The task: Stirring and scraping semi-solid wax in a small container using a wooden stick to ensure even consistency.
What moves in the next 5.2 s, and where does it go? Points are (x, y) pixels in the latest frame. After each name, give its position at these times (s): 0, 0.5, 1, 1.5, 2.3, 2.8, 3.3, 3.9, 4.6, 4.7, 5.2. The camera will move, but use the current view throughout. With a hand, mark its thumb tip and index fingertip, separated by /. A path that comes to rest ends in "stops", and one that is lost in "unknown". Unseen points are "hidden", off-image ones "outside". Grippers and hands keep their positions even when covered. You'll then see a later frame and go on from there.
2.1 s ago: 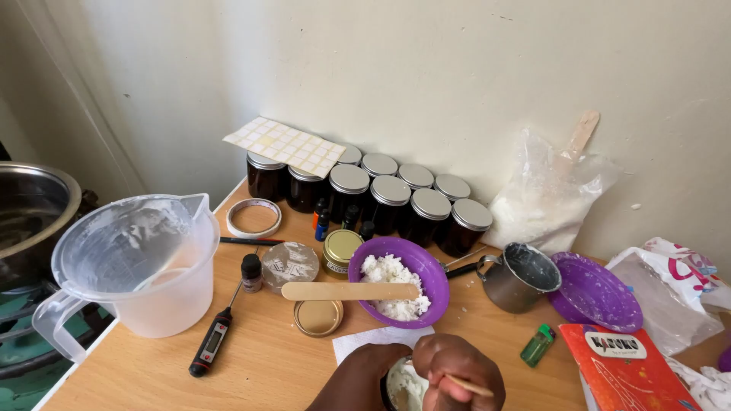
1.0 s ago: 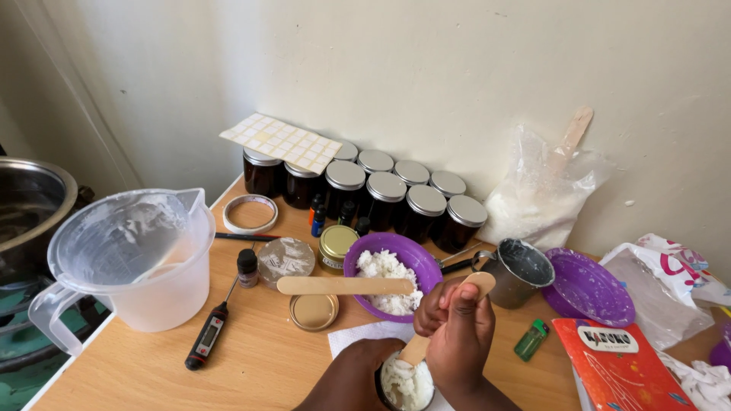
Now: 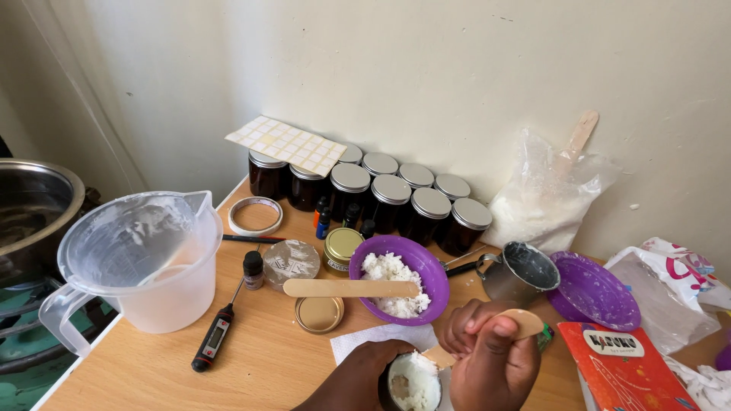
pale wooden craft stick: (477, 341) (449, 353) (455, 326) (479, 330) (485, 335) (474, 355) (449, 340) (479, 337) (468, 350) (470, 347) (462, 342)
left hand: (414, 403)/(426, 358) (430, 396)/(429, 383) (430, 409)/(443, 355) (401, 398)/(410, 327) (408, 404)/(420, 349) (418, 390)/(422, 361) (417, 391)/(425, 358) (414, 397)/(422, 360) stops
right hand: (504, 323)/(472, 331) (455, 340)/(437, 349) (479, 290)/(454, 311) (519, 297)/(482, 316) (514, 316)/(478, 326) (478, 357)/(450, 356) (460, 325)/(440, 337) (505, 315)/(473, 328) (478, 341)/(455, 345) (485, 337)/(462, 341) (476, 328)/(455, 332)

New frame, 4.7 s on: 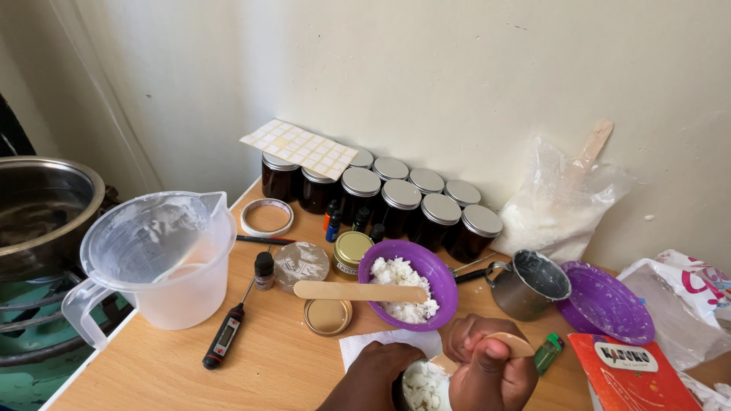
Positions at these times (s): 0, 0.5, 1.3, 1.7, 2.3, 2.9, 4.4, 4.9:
pale wooden craft stick: (480, 354) (471, 349) (496, 332) (494, 357) (471, 388) (455, 370) (486, 400) (467, 406)
left hand: (419, 401)/(435, 358) (417, 402)/(432, 360) (415, 400)/(426, 335) (417, 409)/(428, 359) (425, 398)/(432, 380) (434, 383)/(431, 382) outside/(433, 362) (427, 406)/(421, 395)
right hand: (495, 344)/(472, 349) (486, 336)/(465, 339) (533, 300)/(499, 318) (506, 349)/(473, 354) (469, 383)/(448, 381) (451, 371)/(433, 374) (470, 396)/(452, 392) (450, 382)/(445, 396)

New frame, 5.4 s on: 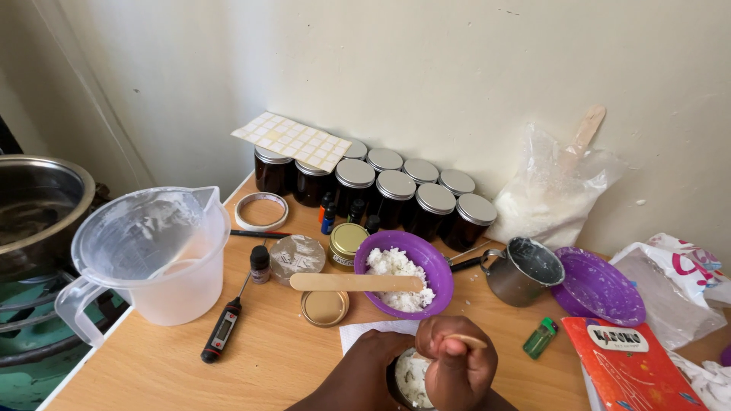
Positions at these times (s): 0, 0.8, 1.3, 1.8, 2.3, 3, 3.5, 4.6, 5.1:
small metal wax container: (411, 380) (418, 381) (419, 381) (419, 384) (421, 383) (404, 387) (409, 387) (418, 389) (409, 293)
pale wooden craft stick: (455, 344) (462, 319) (467, 315) (478, 327) (479, 350) outside (456, 380) (451, 310) (512, 265)
left hand: (414, 397)/(428, 368) outside/(419, 345) outside/(424, 354) outside/(423, 346) outside/(419, 372) outside/(417, 385) outside/(414, 385) outside/(426, 364) (423, 343)/(402, 262)
right hand: (454, 343)/(431, 351) (480, 289)/(456, 308) (487, 283)/(464, 302) (511, 290)/(480, 309) (499, 349)/(468, 354) (429, 403)/(430, 410) (452, 384)/(430, 378) (471, 267)/(445, 290) (531, 254)/(505, 241)

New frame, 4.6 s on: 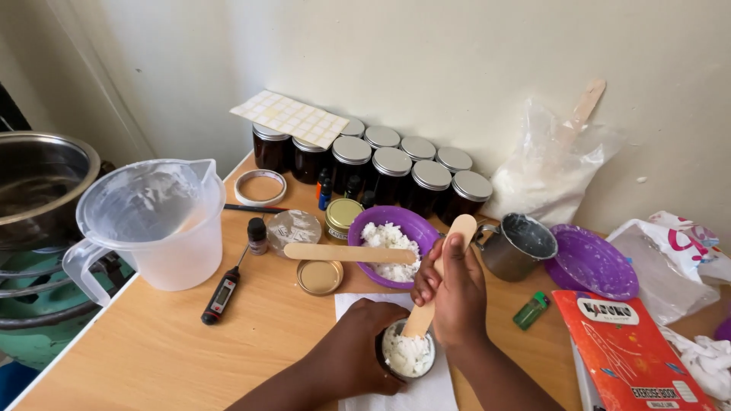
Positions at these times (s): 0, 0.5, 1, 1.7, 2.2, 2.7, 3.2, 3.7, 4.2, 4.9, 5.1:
small metal wax container: (407, 352) (398, 261) (405, 229) (418, 210) (404, 213) (418, 206) (404, 201) (432, 308) (407, 331) stops
pale wooden craft stick: (439, 277) (495, 231) (494, 232) (490, 231) (460, 252) (482, 234) (488, 233) (459, 254) (462, 270) (448, 280) (449, 278)
left hand: (399, 386)/(415, 329) (409, 306)/(393, 232) (391, 252)/(407, 202) (403, 206)/(436, 193) (383, 210)/(422, 194) (403, 205)/(440, 196) (374, 204)/(420, 182) (447, 357)/(425, 316) (436, 365)/(405, 301) (307, 239)/(329, 233) (303, 240)/(325, 230)
right hand: (459, 236)/(434, 259) (513, 219)/(489, 209) (477, 221)/(474, 214) (492, 224)/(478, 225) (444, 243)/(445, 240) (487, 219)/(480, 223) (481, 221)/(470, 224) (451, 257)/(459, 249) (459, 275)/(466, 267) (451, 282)/(448, 265) (451, 285)/(451, 259)

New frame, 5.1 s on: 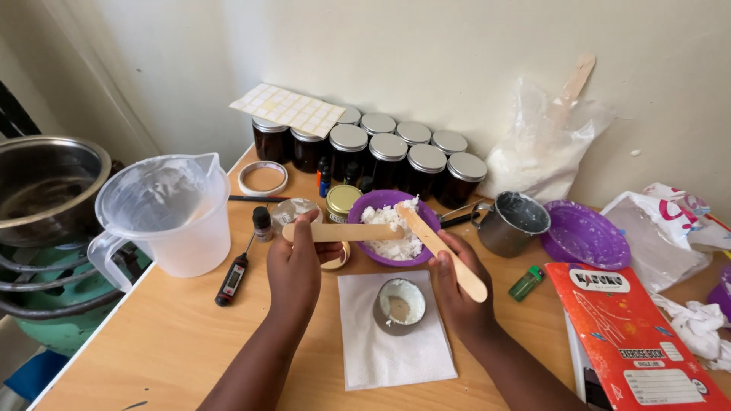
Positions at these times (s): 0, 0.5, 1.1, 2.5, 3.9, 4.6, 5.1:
pale wooden craft stick: (441, 251) (416, 265) (448, 242) (458, 240) (451, 245) (456, 250) (466, 253)
tan wooden craft stick: (344, 232) (378, 228) (346, 207) (351, 211) (378, 226) (366, 227) (365, 224)
left hand: (301, 221)/(322, 212) (319, 235)/(340, 230) (287, 218)/(317, 216) (310, 216)/(338, 219) (370, 251)/(378, 241) (344, 238)/(351, 234) (339, 233)/(354, 230)
right hand: (442, 258)/(442, 234) (417, 279)/(406, 252) (452, 246)/(444, 231) (466, 241)/(460, 229) (463, 242)/(449, 245) (466, 247)/(452, 250) (475, 249)/(461, 251)

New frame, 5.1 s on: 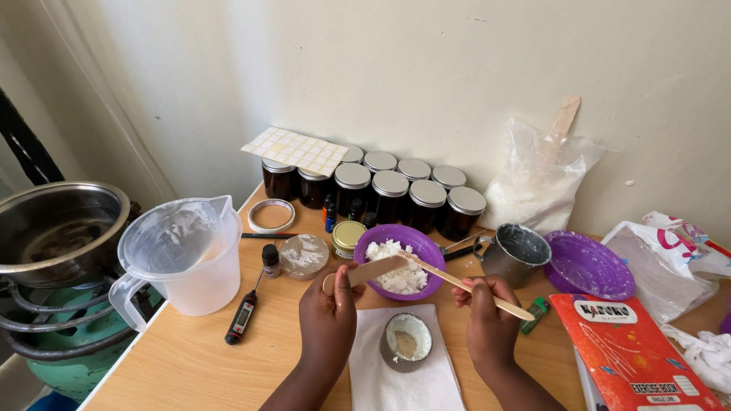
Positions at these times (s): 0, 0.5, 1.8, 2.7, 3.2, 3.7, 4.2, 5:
pale wooden craft stick: (468, 288) (448, 271) (456, 289) (426, 293) (417, 297) (418, 299) (419, 300) (392, 282)
tan wooden craft stick: (365, 272) (363, 271) (356, 269) (346, 262) (338, 262) (344, 268) (354, 264) (358, 256)
left hand: (343, 271)/(358, 267) (330, 264)/(353, 268) (326, 266)/(346, 265) (319, 256)/(322, 279) (297, 250)/(311, 274) (318, 259)/(323, 292) (318, 262)/(318, 297) (301, 252)/(331, 250)
right hand: (477, 283)/(464, 285) (449, 286)/(447, 270) (471, 296)/(458, 299) (443, 322)/(432, 303) (428, 322)/(415, 310) (427, 321)/(416, 310) (430, 324)/(419, 312) (416, 333)/(404, 322)

